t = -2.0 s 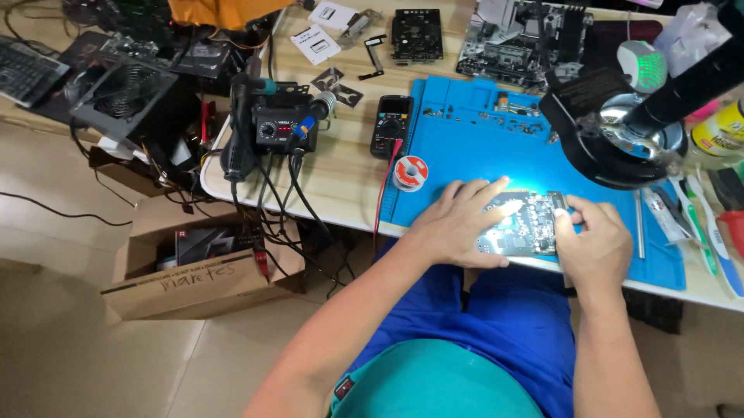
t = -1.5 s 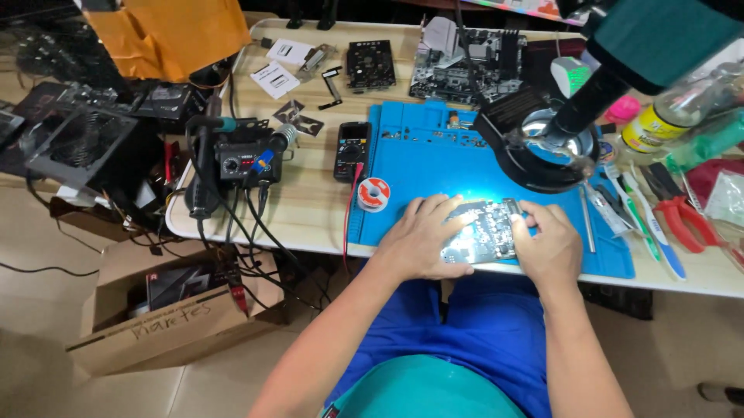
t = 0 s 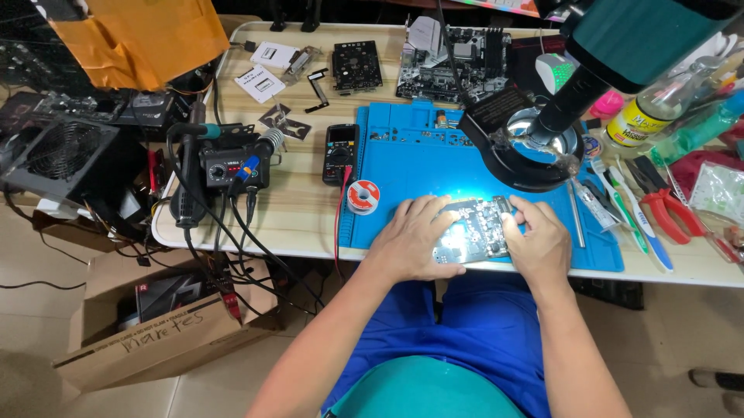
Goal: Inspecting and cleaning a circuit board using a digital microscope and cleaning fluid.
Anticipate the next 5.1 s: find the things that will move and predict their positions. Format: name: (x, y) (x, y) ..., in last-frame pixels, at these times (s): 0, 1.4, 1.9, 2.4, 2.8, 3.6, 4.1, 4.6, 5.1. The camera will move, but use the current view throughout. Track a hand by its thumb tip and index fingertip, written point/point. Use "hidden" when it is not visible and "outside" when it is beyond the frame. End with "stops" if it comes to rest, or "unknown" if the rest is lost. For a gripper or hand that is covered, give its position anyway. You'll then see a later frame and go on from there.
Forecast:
graphics card circuit board: (472, 231) (479, 219) (475, 190) (478, 193) (477, 196) (485, 216) (482, 215) (485, 217) (487, 224)
left hand: (462, 273)/(450, 222) (458, 205)/(462, 189) (454, 202)/(446, 178) (458, 207)/(452, 170) (451, 205)/(449, 174) (446, 208)/(448, 172) (446, 213)/(453, 183) (486, 265)/(466, 182) (481, 266)/(473, 189)
right hand: (507, 219)/(512, 201) (526, 212)/(543, 186) (499, 221)/(537, 177) (497, 225)/(510, 224) (495, 226)/(515, 234) (498, 236)/(522, 259) (492, 236)/(505, 252) (507, 222)/(521, 200) (516, 222)/(530, 208)

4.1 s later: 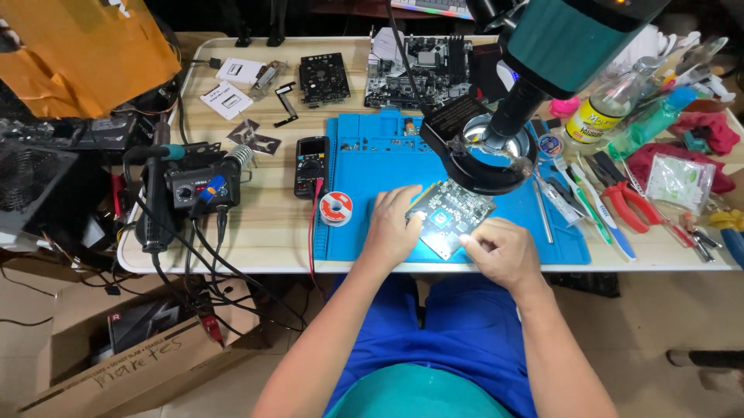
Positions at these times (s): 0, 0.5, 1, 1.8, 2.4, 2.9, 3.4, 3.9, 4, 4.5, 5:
left hand: (416, 216)/(421, 187) (456, 265)/(432, 185) (452, 266)/(440, 192) (447, 270)/(425, 196) (445, 270)/(425, 198) (445, 266)/(423, 226) stops
right hand: (461, 237)/(474, 251) (476, 221)/(487, 199) (484, 221)/(496, 207) (477, 222)/(486, 211) stops

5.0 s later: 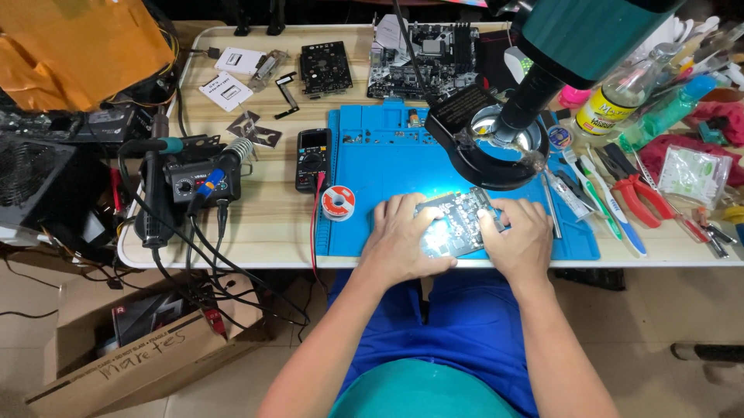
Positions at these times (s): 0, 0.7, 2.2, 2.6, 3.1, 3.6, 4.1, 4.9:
graphics card circuit board: (455, 224) (455, 224) (455, 224) (455, 224) (455, 224) (454, 224) (456, 224) (482, 216)
left hand: (451, 262)/(433, 221) (451, 261)/(433, 221) (452, 261)/(430, 220) (452, 260)/(431, 220) (451, 262)/(432, 221) (451, 262)/(431, 221) (451, 263)/(436, 218) (475, 242)/(433, 179)
right hand: (486, 217)/(492, 207) (487, 217)/(493, 206) (486, 217)/(492, 206) (486, 217)/(492, 206) (485, 217)/(492, 207) (485, 218)/(491, 207) (488, 218)/(492, 205) (496, 219)/(492, 177)

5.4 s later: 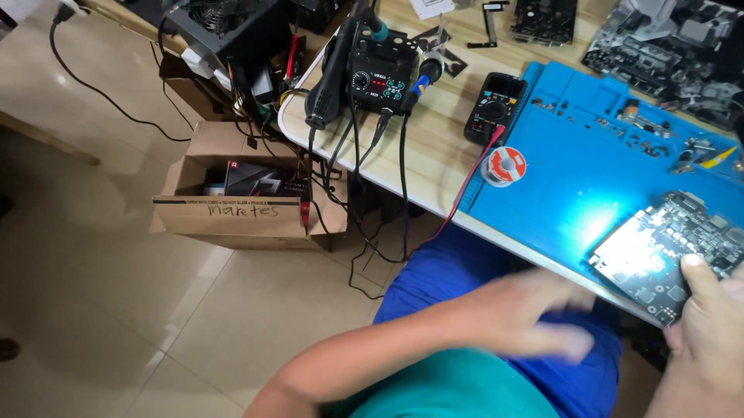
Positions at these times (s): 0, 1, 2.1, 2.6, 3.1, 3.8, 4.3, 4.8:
graphics card circuit board: (665, 258) (657, 257) hidden hidden (643, 253) (643, 246) (638, 243) (617, 253)
red and black riser card with yellow power cable: (292, 58) (300, 47) (219, 57) (203, 139) (197, 127) (259, 155) (168, 158) (194, 165)
left hand: (578, 351)/(588, 307) (307, 65)/(292, 68) (246, 79)/(234, 82) (213, 136)/(210, 147) (226, 125)/(205, 146) (264, 138)/(281, 147) (159, 148)/(194, 146) (238, 143)/(218, 124)
right hand: (689, 253)/(739, 222) (676, 251)/(687, 226) unknown

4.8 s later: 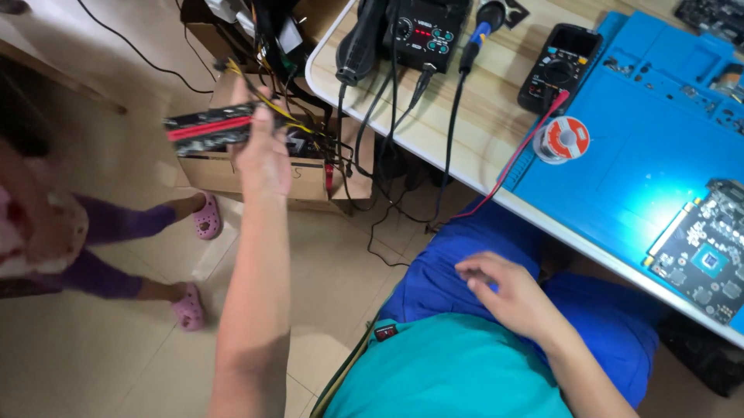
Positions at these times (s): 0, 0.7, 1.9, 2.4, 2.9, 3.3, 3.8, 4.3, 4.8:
red and black riser card with yellow power cable: (216, 128) (316, 126) (400, 178) (413, 180) hidden hidden hidden (656, 339) (652, 333)
bunch of black soldering station cords: (367, 139) (367, 139) (344, 180) (354, 187) (355, 183) (344, 178) (347, 170) (363, 150) (363, 150)
left hand: (263, 104)/(242, 81) (348, 126)/(347, 125) (371, 152)/(375, 157) (360, 129)/(401, 170) (366, 130)/(388, 190) (361, 125)/(373, 191) (343, 121)/(367, 161) (339, 124)/(352, 129) (300, 61)/(281, 41)
right hand: (476, 276)/(462, 269) (429, 158)/(427, 150) (423, 149)/(416, 155) (404, 156)/(405, 166) (395, 162)/(398, 163) (401, 160)/(412, 140) (539, 187)/(518, 182) (671, 328)/(649, 327) (653, 335)/(630, 328)

